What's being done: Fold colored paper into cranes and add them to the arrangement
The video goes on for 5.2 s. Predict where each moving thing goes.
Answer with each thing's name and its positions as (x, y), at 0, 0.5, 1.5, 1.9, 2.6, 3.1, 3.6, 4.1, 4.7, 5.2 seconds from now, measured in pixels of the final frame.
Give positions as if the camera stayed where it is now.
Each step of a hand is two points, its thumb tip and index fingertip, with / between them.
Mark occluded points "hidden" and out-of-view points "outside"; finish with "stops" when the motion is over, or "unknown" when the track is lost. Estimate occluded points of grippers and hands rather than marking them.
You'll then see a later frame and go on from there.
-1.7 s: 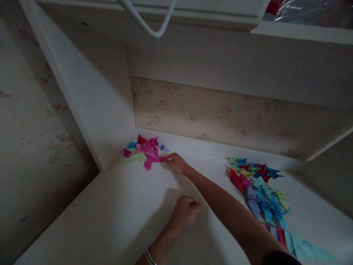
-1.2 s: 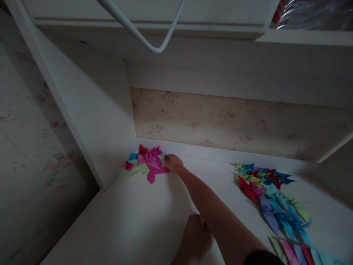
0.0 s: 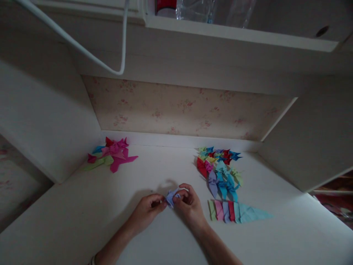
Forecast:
lavender paper crane: (171, 198) (166, 195) (166, 204) (170, 195) (168, 200) (171, 199) (233, 187) (244, 191) (241, 191) (240, 192)
left hand: (168, 202)/(167, 207) (161, 201)/(155, 206) (166, 202)/(164, 212) (168, 205)/(169, 202) (169, 204)/(169, 208) (170, 204)/(167, 214) (172, 205)/(173, 200) (170, 204)/(171, 203) stops
right hand: (175, 198)/(180, 188) (186, 187)/(179, 182) (170, 205)/(167, 206) (174, 196)/(173, 202) (169, 203)/(168, 207) (175, 197)/(173, 198) (243, 192)/(239, 190) (251, 190)/(249, 191) (244, 190)/(242, 190) (254, 194)/(254, 191)

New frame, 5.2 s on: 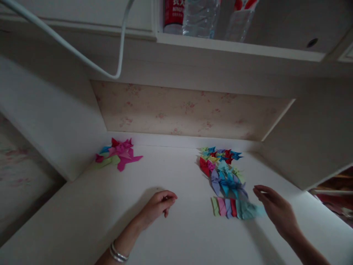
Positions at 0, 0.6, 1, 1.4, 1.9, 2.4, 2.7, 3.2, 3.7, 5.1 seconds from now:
small magenta paper crane: (99, 158) (99, 158) (99, 158) (99, 158) (99, 158) (101, 158) (114, 158) (181, 201) (180, 196) (240, 158)
left hand: (175, 200)/(177, 200) (175, 200)/(176, 203) (175, 200)/(176, 203) (163, 188)/(165, 189) unknown
right hand: (254, 190)/(253, 188) (177, 206)/(181, 215) (177, 208)/(181, 217) (178, 208)/(182, 217) (180, 205)/(182, 213) (182, 201)/(185, 210) (182, 201)/(185, 211) (188, 198)/(182, 199) stops

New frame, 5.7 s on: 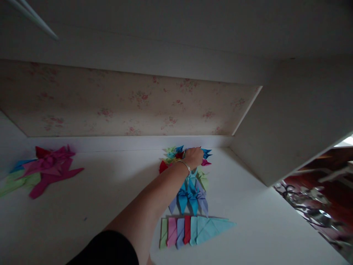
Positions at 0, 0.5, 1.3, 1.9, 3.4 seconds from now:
left hand: (202, 158)/(201, 157) (202, 160)/(199, 155) (166, 177)/(169, 182) (106, 231)/(95, 261) (102, 229)/(90, 259)

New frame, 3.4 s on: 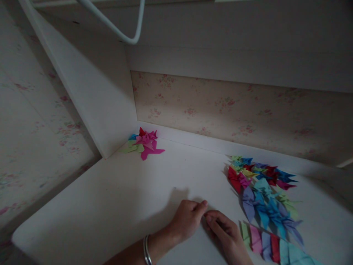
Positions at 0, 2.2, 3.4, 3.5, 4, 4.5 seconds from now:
small magenta paper crane: (153, 135) hidden (195, 201) (197, 198) (200, 198) (206, 200)

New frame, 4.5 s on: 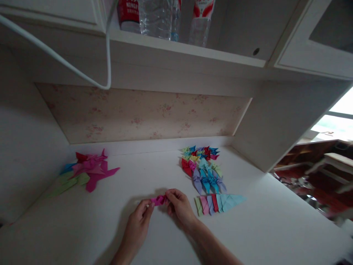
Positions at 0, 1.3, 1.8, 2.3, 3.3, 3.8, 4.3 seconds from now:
small magenta paper crane: (160, 200) hidden (223, 150) stops
large magenta paper crane: (95, 164) (95, 164) (95, 164) (95, 164) (95, 163) (108, 172) (157, 207)

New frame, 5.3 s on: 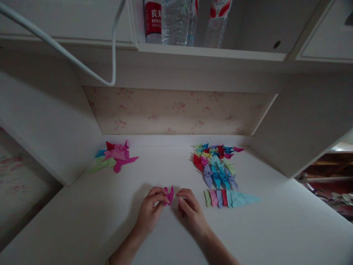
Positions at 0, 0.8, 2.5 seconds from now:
large magenta paper crane: (168, 195) (178, 201) (248, 183)
left hand: (168, 200)/(169, 205) (169, 198)/(170, 194) (248, 177)/(245, 177)
right hand: (181, 198)/(177, 196) (182, 195)/(178, 197) (189, 187)/(182, 192)

